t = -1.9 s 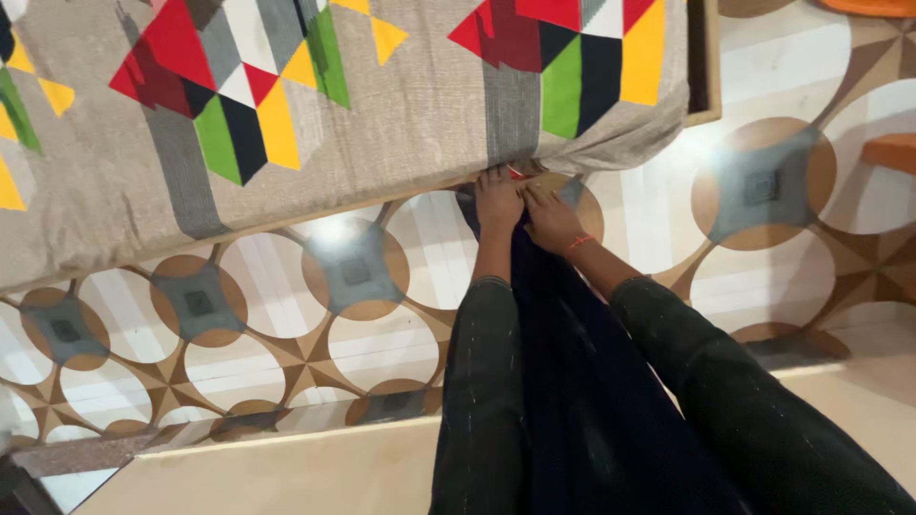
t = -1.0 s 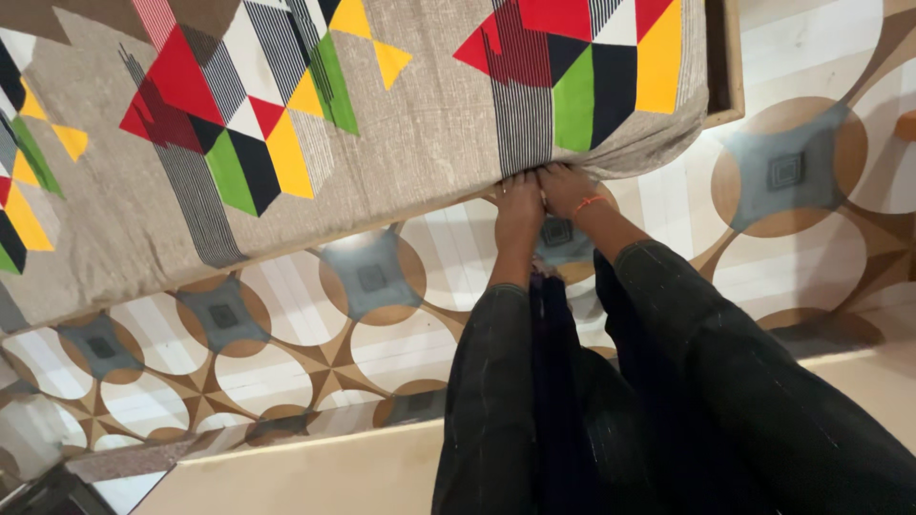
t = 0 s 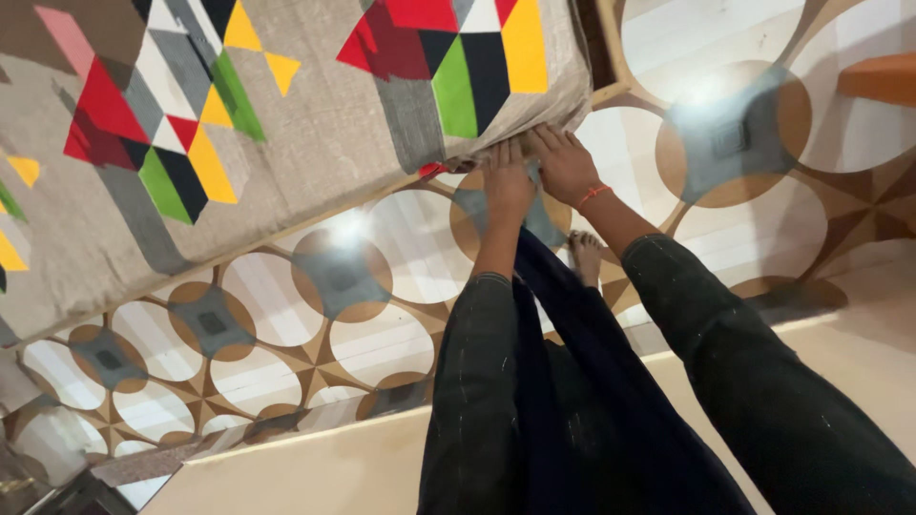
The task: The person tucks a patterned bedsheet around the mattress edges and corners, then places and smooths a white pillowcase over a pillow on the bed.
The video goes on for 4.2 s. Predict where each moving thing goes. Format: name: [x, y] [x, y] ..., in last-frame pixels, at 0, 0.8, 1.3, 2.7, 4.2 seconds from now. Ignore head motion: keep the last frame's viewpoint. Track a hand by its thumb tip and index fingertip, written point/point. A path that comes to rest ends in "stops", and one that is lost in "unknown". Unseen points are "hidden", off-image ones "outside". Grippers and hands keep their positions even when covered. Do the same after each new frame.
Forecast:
left hand: [527, 179]/[512, 137] [525, 149]/[518, 141] [542, 191]/[526, 160] [510, 179]/[498, 151] [559, 166]/[550, 118]
right hand: [545, 170]/[533, 133] [535, 163]/[535, 141] [566, 197]/[555, 174] [516, 175]/[513, 148] [581, 146]/[564, 115]

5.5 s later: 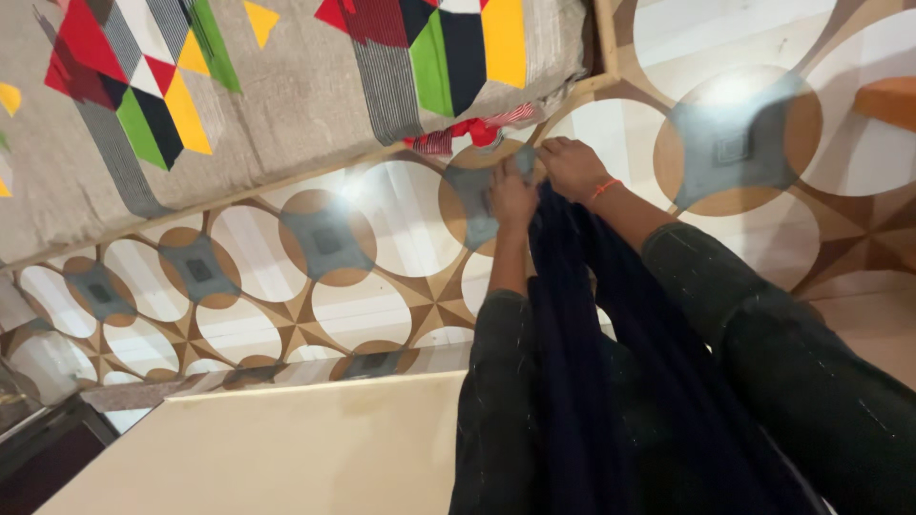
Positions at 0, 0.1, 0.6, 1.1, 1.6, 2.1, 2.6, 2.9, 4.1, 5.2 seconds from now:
geometric patterned bedsheet: [293, 89] [292, 93] [296, 81] [298, 74] [297, 91] [295, 97] [296, 80] [300, 79] [314, 109] [313, 101]
left hand: [533, 179]/[513, 152] [516, 179]/[500, 143] [510, 162]/[501, 118] [524, 140]/[518, 128] [532, 155]/[512, 122] [522, 158]/[507, 117] [522, 150]/[511, 112] [523, 148]/[515, 116] [473, 174]/[462, 139] [473, 155]/[468, 123]
right hand: [550, 175]/[542, 154] [539, 176]/[526, 146] [543, 153]/[531, 115] [531, 145]/[528, 124] [557, 191]/[537, 159] [538, 149]/[518, 116] [537, 148]/[524, 111] [538, 143]/[525, 119] [485, 168]/[476, 132] [490, 152]/[476, 124]

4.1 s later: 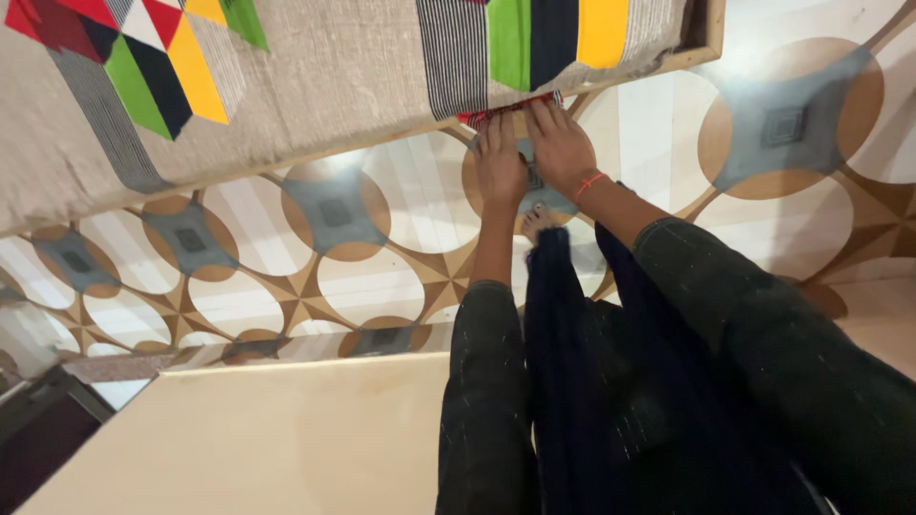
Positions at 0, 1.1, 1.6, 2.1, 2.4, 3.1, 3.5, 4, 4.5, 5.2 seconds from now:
geometric patterned bedsheet: [343, 72] [340, 61] [341, 74] [342, 58] [339, 43] [327, 49] [313, 37] [317, 38] [322, 38] [327, 38]
left hand: [517, 153]/[508, 113] [517, 132]/[513, 94] [497, 178]/[481, 138] [490, 132]/[485, 100] [489, 130]/[493, 107] [528, 187]/[527, 143] [539, 140]/[540, 88] [536, 116]/[533, 116] [534, 126]/[528, 89] [551, 140]/[548, 85]
right hand: [537, 149]/[531, 108] [541, 130]/[528, 98] [531, 161]/[527, 121] [531, 143]/[528, 95] [530, 137]/[524, 98] [570, 178]/[558, 146] [555, 128]/[549, 92] [544, 123]/[546, 93] [560, 128]/[551, 97] [615, 119]/[603, 81]

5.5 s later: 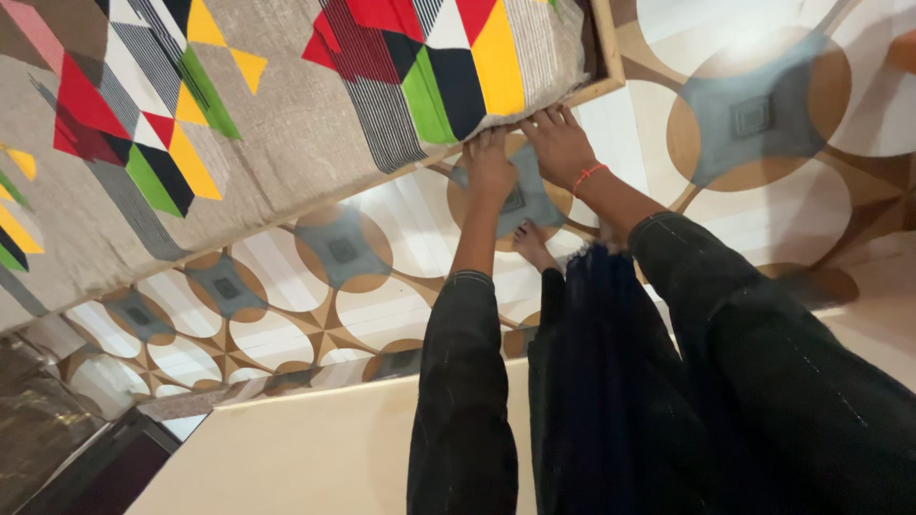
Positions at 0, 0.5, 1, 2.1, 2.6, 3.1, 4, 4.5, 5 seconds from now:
geometric patterned bedsheet: [286, 112] [290, 112] [286, 109] [283, 108] [292, 102] [281, 99] [278, 79] [391, 38] [475, 0]
left hand: [505, 162]/[504, 121] [533, 148]/[513, 119] [534, 148]/[506, 116] [523, 152]/[510, 117] [537, 146]/[518, 120] [534, 139]/[508, 113] [558, 79]/[538, 68] [569, 62]/[557, 67] [588, 73]/[569, 72]
right hand: [545, 145]/[523, 118] [542, 147]/[530, 120] [548, 155]/[535, 125] [551, 149]/[530, 114] [555, 146]/[535, 120] [570, 157]/[563, 135] [566, 39]/[545, 38] [562, 39]/[549, 40] [581, 38]/[567, 45]

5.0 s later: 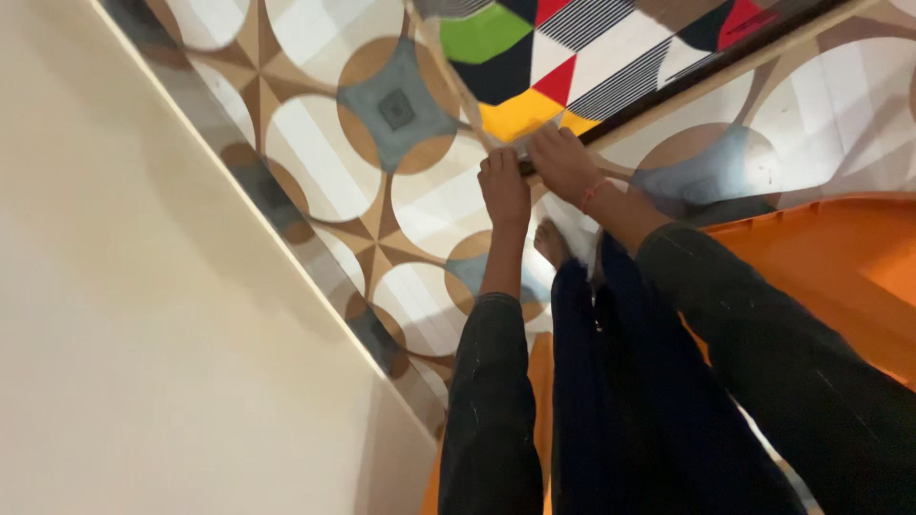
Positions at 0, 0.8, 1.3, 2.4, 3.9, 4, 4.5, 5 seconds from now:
geometric patterned bedsheet: [565, 50] [572, 71] [580, 50] outside outside outside outside outside
left hand: [515, 168]/[515, 153] [519, 179]/[513, 169] [526, 185]/[521, 166] [616, 101]/[615, 91] [695, 104]/[704, 84] [743, 85]/[751, 55] outside outside
right hand: [540, 155]/[535, 145] [567, 181]/[559, 177] [532, 184]/[525, 171] [688, 57]/[687, 45] [789, 42]/[788, 24] [821, 47]/[821, 30] outside outside

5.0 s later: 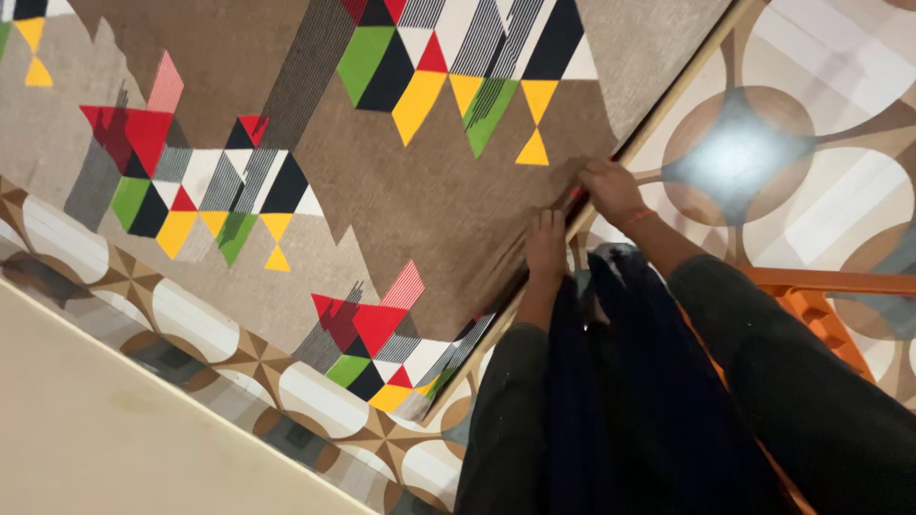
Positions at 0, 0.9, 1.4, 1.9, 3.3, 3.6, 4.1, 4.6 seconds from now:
geometric patterned bedsheet: [343, 172] [378, 131] [385, 130] [392, 115] outside outside outside outside
left hand: [558, 231]/[557, 217] [609, 135]/[607, 123] [621, 140]/[618, 128] [661, 67]/[656, 59] outside outside outside outside
right hand: [591, 186]/[584, 184] [643, 95]/[639, 92] [658, 93]/[652, 93] [713, 11]/[700, 6] outside outside outside outside

